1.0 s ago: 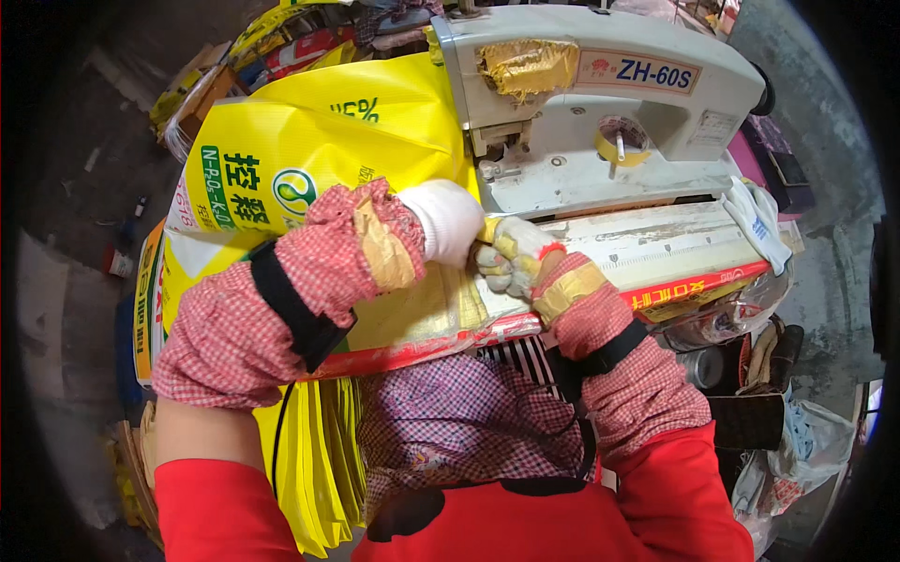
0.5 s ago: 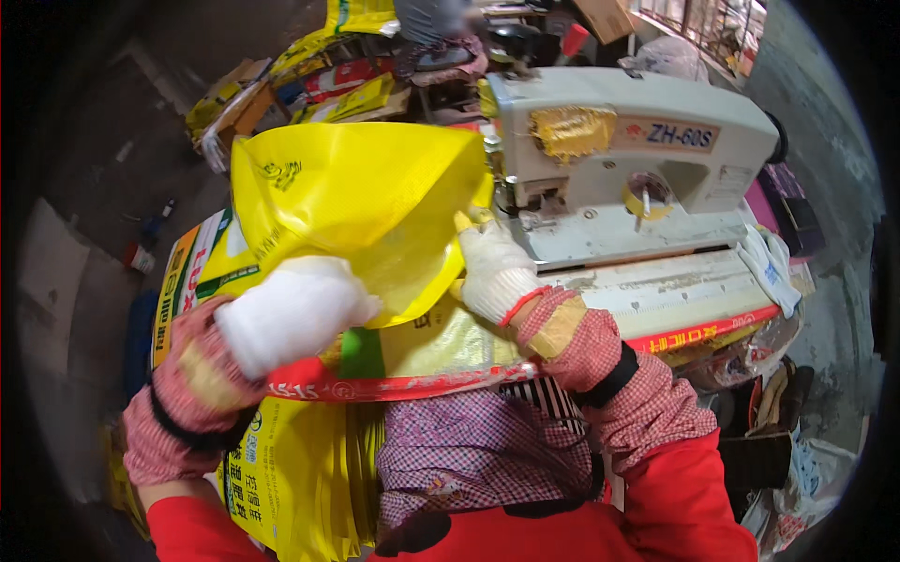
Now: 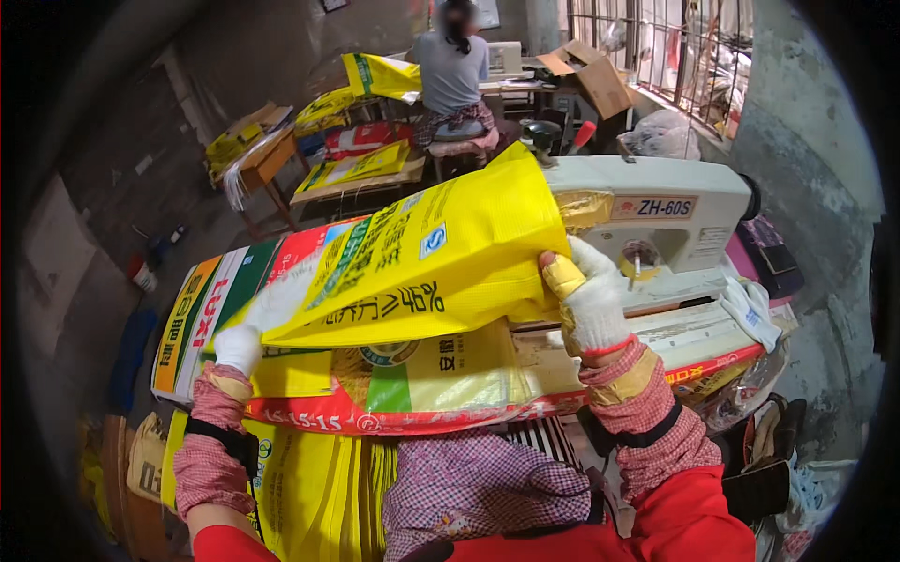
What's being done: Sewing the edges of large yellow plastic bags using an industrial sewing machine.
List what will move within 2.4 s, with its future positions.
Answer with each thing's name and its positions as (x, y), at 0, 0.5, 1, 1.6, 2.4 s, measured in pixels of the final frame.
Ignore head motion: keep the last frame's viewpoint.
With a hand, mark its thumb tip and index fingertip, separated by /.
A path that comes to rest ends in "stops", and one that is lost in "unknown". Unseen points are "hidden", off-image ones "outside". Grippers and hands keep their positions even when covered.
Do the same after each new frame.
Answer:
large yellow printed plastic bag: (401, 267) (348, 225) (355, 314) (315, 375) (282, 360)
left hand: (260, 334)/(260, 331) (165, 252)/(162, 225) (233, 372)/(234, 372) (259, 438)/(241, 425) (328, 468)/(347, 461)
right hand: (540, 258)/(532, 255) (559, 283)/(549, 265) (494, 355)/(480, 344) (416, 399)/(412, 390) (423, 369)/(404, 370)

